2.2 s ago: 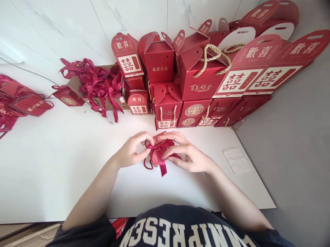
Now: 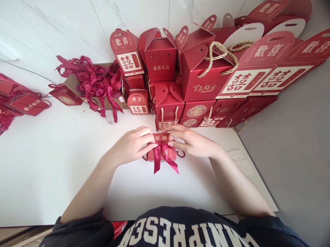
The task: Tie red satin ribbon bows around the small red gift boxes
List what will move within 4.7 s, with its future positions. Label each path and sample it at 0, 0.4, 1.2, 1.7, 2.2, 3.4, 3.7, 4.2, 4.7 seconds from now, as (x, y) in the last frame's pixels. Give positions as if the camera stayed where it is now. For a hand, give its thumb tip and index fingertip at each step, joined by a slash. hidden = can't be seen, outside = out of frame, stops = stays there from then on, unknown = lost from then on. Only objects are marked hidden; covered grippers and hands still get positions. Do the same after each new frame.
left hand: (154, 145)/(152, 147) (152, 146)/(149, 151) (158, 146)/(146, 150) (158, 154)/(147, 149) (160, 156)/(147, 151) (161, 153)/(152, 151) (160, 153)/(151, 150) (158, 149)/(151, 152) (157, 144)/(151, 151)
right hand: (171, 143)/(173, 148) (168, 147)/(174, 150) (171, 142)/(177, 150) (173, 148)/(181, 158) (168, 146)/(172, 150) (171, 144)/(172, 144) (169, 150)/(173, 149) (169, 148)/(174, 152) (172, 145)/(177, 151)

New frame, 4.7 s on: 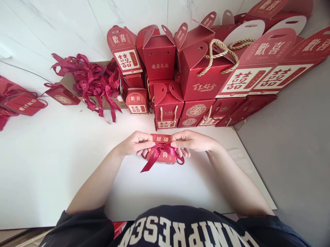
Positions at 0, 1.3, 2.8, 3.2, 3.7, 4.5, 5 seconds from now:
left hand: (156, 144)/(150, 151) (151, 145)/(146, 154) (148, 148)/(145, 159) (149, 152)/(145, 161) (147, 152)/(145, 156) (161, 155)/(159, 152) (159, 152)/(159, 151)
right hand: (171, 145)/(177, 151) (176, 139)/(175, 142) (171, 140)/(172, 147) (171, 139)/(175, 147) (170, 139)/(174, 145) (170, 140)/(172, 148) (170, 139)/(170, 146)

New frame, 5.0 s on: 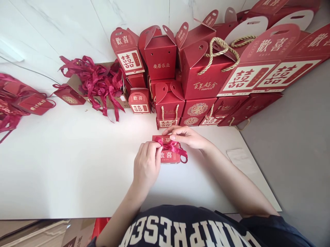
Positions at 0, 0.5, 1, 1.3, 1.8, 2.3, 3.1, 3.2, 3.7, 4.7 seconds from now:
small red gift box with satin ribbon bow: (166, 149) (160, 146) (159, 146) (161, 147) (161, 147) (161, 148) (163, 145) stops
left hand: (160, 150)/(160, 149) (151, 144)/(151, 142) (157, 150)/(154, 154) (156, 151)/(152, 157) (151, 158)/(150, 162) (156, 167)/(152, 175) (159, 158)/(160, 163) (160, 159)/(162, 163) (159, 156)/(165, 159) (152, 163)/(147, 168)
right hand: (171, 138)/(171, 144) (167, 141)/(171, 148) (167, 143)/(169, 148) (166, 137)/(166, 145) (166, 139)/(171, 145) (164, 141)/(168, 146) (167, 136)/(169, 141) (167, 135)/(170, 141) (170, 131)/(174, 137) (168, 134)/(173, 141)

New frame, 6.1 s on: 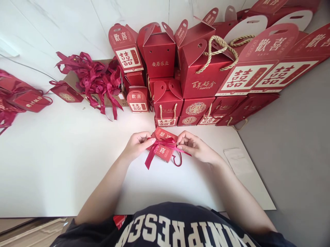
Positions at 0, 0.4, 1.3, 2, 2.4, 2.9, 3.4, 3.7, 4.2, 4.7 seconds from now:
small red gift box with satin ribbon bow: (164, 144) (161, 144) (161, 144) (159, 143) (158, 142) (159, 144) (161, 146) (161, 147) (162, 150) (162, 151)
left hand: (156, 139)/(146, 145) (157, 147)/(144, 147) (152, 143)/(143, 150) (149, 139)/(143, 149) (154, 140)/(139, 146) (158, 144)/(142, 147) (155, 141)/(145, 148) (159, 145)/(145, 149) (160, 152)/(147, 149) (158, 144)/(146, 149)
right hand: (179, 146)/(180, 145) (173, 138)/(170, 134) (170, 138)/(171, 144) (165, 159)/(162, 153) (158, 162)/(152, 164) (166, 163)/(160, 164) (177, 142)/(175, 136) (178, 152)/(183, 161) (176, 167)/(177, 176) (180, 161)/(180, 166)

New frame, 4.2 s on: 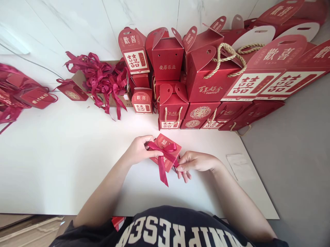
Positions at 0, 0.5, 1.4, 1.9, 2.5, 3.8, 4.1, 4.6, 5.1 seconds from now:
left hand: (163, 154)/(150, 150) (162, 145)/(149, 151) (163, 160)/(151, 155) (161, 153)/(147, 154) (155, 144)/(143, 154) (152, 149)/(150, 146) (151, 150)/(147, 151) (151, 146)/(146, 149) unknown
right hand: (179, 169)/(179, 179) (183, 163)/(182, 169) (176, 149)/(179, 157) (177, 147)/(180, 155) (181, 146)/(188, 156) (182, 156)/(189, 167) (183, 162)/(185, 173) (181, 167)/(182, 173) (184, 140)/(182, 140)

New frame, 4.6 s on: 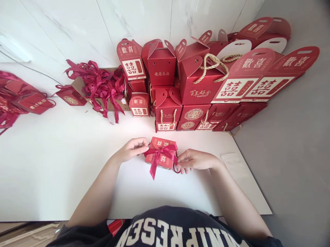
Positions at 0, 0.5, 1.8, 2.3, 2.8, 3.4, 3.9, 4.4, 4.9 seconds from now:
small red gift box with satin ribbon bow: (161, 152) hidden (165, 151) (166, 152) (167, 152) (168, 151) (163, 148) (164, 149) (168, 150)
right hand: (178, 167)/(179, 173) (180, 140)/(177, 141) (174, 142)/(177, 152) (173, 139)/(177, 148) (177, 136)/(178, 142) (175, 147)/(172, 143) (163, 166)/(160, 163) (171, 168)/(163, 169) (182, 169)/(179, 174)

